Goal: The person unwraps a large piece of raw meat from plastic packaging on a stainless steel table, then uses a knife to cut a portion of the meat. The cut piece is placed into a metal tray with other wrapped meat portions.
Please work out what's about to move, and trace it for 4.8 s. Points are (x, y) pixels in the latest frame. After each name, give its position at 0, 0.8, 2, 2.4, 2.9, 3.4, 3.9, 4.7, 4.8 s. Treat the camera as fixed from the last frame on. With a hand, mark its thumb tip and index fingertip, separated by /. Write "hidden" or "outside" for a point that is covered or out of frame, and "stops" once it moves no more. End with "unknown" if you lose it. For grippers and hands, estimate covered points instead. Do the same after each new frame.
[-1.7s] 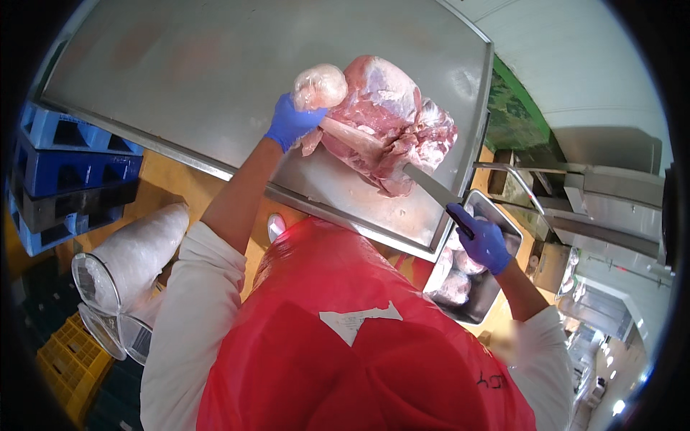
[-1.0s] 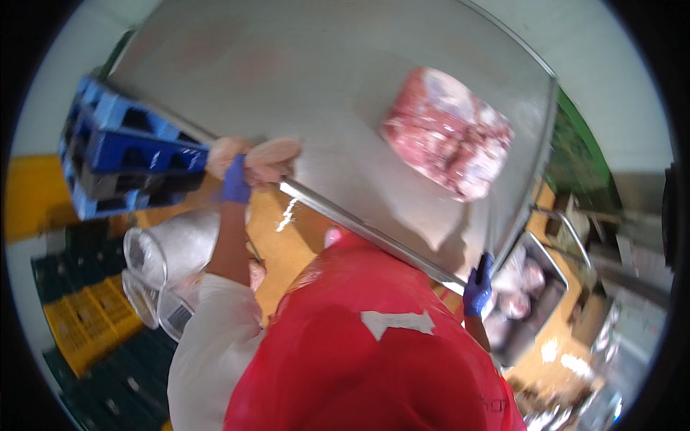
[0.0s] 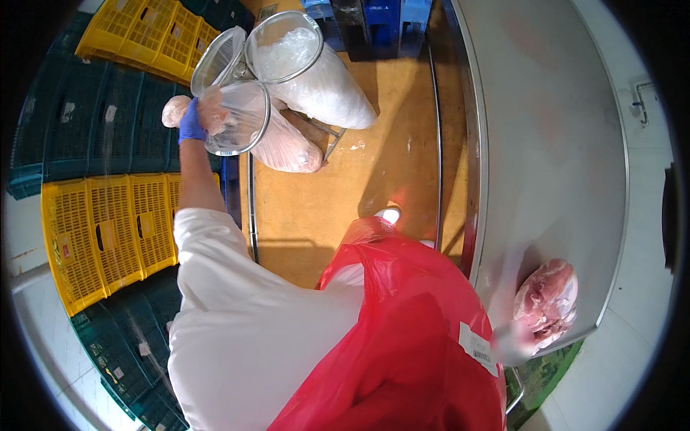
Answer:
deboned piece of raw meat: (546, 304) (546, 304) (509, 296) (472, 364) (281, 408) (269, 398) stops
black-handled knife: (493, 348) (515, 348) (549, 327) stops
left hand: (199, 100)/(208, 102) (543, 220)/(537, 215) (544, 250)/(538, 255) (530, 356)/(516, 355) outside (427, 390)/(429, 380) (466, 373)/(464, 367) (454, 348)/(452, 342) (451, 330)/(449, 326)
right hand: (477, 338)/(479, 341) (501, 341)/(501, 345) (509, 336)/(509, 317) (425, 415)/(438, 397) (224, 430)/(239, 429) (282, 297)/(276, 287) (311, 370)/(307, 364) (401, 369)/(393, 364) (399, 366)/(388, 362)

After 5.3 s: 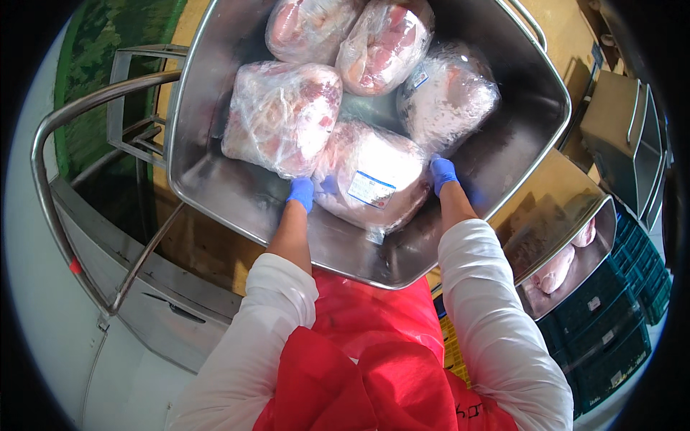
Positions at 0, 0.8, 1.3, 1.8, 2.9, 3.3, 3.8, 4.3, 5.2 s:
large skin-on piece of raw meat: (372, 179) (376, 184) (386, 231) (292, 376) (235, 408) (239, 387) (250, 396) (246, 375) (248, 378)
clear plastic wrap with label: (372, 181) (376, 186) (386, 234) (294, 377) (233, 407) (239, 387) (249, 396) (237, 376) (248, 378)
left hand: (303, 170)/(306, 163) (318, 181)/(325, 180) (290, 186)/(308, 181) (245, 303)/(253, 298) (236, 366)/(233, 347) (246, 350)/(247, 340) (237, 350)/(215, 360) (197, 339)/(194, 334) (265, 356)/(265, 349)
right hand: (427, 159)/(426, 163) (432, 150)/(425, 158) (456, 168)/(445, 170) (364, 252)/(353, 242) (280, 381)/(244, 380) (254, 365)/(228, 360) (214, 350)/(215, 343) (248, 337)/(223, 328) (198, 300)/(194, 287)

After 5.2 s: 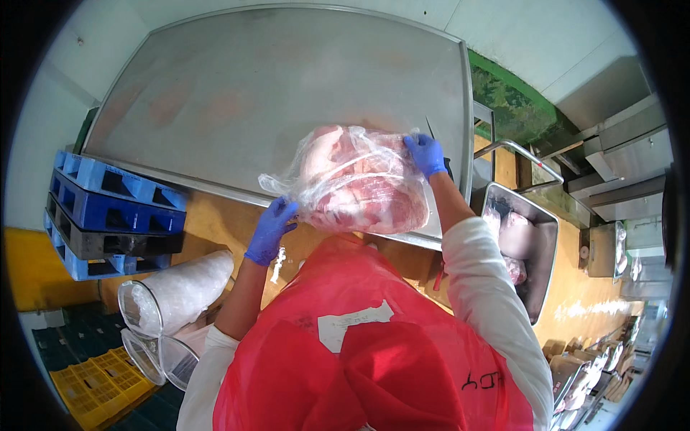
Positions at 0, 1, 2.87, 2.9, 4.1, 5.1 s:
large skin-on piece of raw meat: (361, 180) (359, 179) (356, 156) (357, 153) stops
clear plastic wrap with label: (350, 180) (356, 179) (352, 158) (353, 157) (344, 162) (341, 172)
left hand: (292, 206)/(295, 205) (256, 181)/(261, 183) (302, 158)/(306, 143) (304, 149)/(308, 135) (284, 213)/(284, 204) (317, 207)/(309, 183)
right hand: (408, 139)/(414, 139) (422, 204)/(414, 210) (418, 174)/(411, 178) (414, 166)/(408, 170) (386, 183)/(407, 165) (349, 170)/(349, 166)

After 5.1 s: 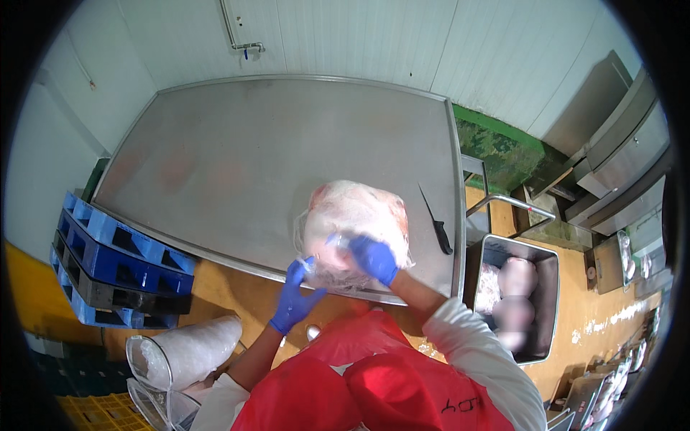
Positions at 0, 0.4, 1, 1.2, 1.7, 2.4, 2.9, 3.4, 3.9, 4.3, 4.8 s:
large skin-on piece of raw meat: (357, 227) (357, 227) (357, 227) (356, 228) (332, 179) (342, 190) (342, 190) (342, 190) (344, 208) stops
clear plastic wrap with label: (345, 253) (335, 277) (356, 285) (353, 285) (317, 237) (328, 267) (337, 239) (338, 241) (339, 248) (338, 253) (348, 261)
left hand: (325, 286)/(317, 265) (315, 280)/(304, 273) (325, 278)/(328, 283) (318, 278)/(317, 279) (235, 253)/(237, 260) (239, 260)/(242, 262) (308, 189)/(295, 177) (300, 187)/(294, 182) (256, 208)/(249, 206) (280, 233)/(277, 222) (317, 248)/(319, 252)
right hand: (352, 251)/(352, 247) (352, 275)/(357, 270) (384, 270)/(382, 270) (386, 273)/(383, 276) (399, 253)/(397, 257) (416, 293)/(416, 292) (375, 190)/(382, 188) (385, 202)/(389, 200) (443, 234)/(445, 235) (413, 235)/(417, 235) (395, 228)/(390, 225)

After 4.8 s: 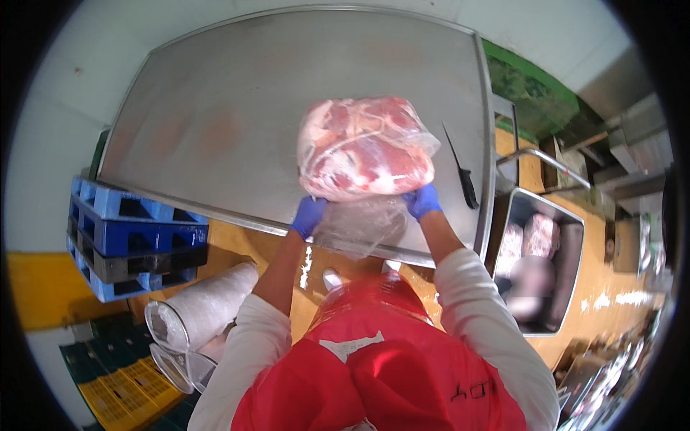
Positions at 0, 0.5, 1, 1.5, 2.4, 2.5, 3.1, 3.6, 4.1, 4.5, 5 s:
large skin-on piece of raw meat: (364, 149) (313, 172) (276, 160) (294, 180) (309, 175) (307, 170) (286, 118) (340, 146) (342, 143) (349, 157) (357, 169)
clear plastic wrap with label: (362, 209) (331, 221) (321, 244) (289, 240) (321, 236) (315, 233) (265, 207) (260, 228) (323, 192) (329, 188) (297, 201)
left hand: (328, 196)/(330, 200) (257, 207)/(264, 208) (278, 283)/(280, 283) (230, 224)/(235, 219) (273, 233)/(278, 233) (258, 217)/(264, 218) (188, 250)/(190, 237) (203, 227)/(204, 215) (304, 125)/(275, 107) (291, 105)/(290, 101) (267, 186)/(274, 184)
right hand: (417, 173)/(411, 169) (390, 162)/(381, 167) (403, 245)/(398, 252) (328, 237)/(336, 237) (368, 183)/(363, 185) (365, 182)/(363, 184) (346, 229)/(339, 236) (360, 133)/(373, 118) (452, 176)/(454, 171) (445, 204)/(445, 200) (414, 181)/(406, 168)

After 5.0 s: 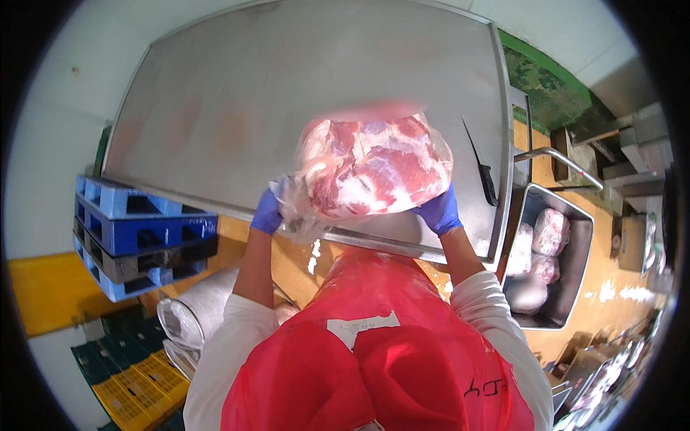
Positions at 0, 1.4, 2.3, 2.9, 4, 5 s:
large skin-on piece of raw meat: (375, 164) (303, 96) (318, 114) (318, 165) (322, 173) (388, 86)
clear plastic wrap with label: (315, 199) (311, 207) (327, 198) (291, 239) (299, 231) (348, 145)
left hand: (282, 183)/(289, 181) (248, 261)/(243, 244) (330, 198)/(338, 199) (261, 235)/(258, 232) (277, 210)/(287, 207) (334, 120)/(338, 120)
right hand: (435, 178)/(425, 164) (403, 221)/(403, 226) (360, 197)/(359, 197) (326, 147)/(335, 117) (375, 134)/(374, 137) (403, 154)/(389, 158)

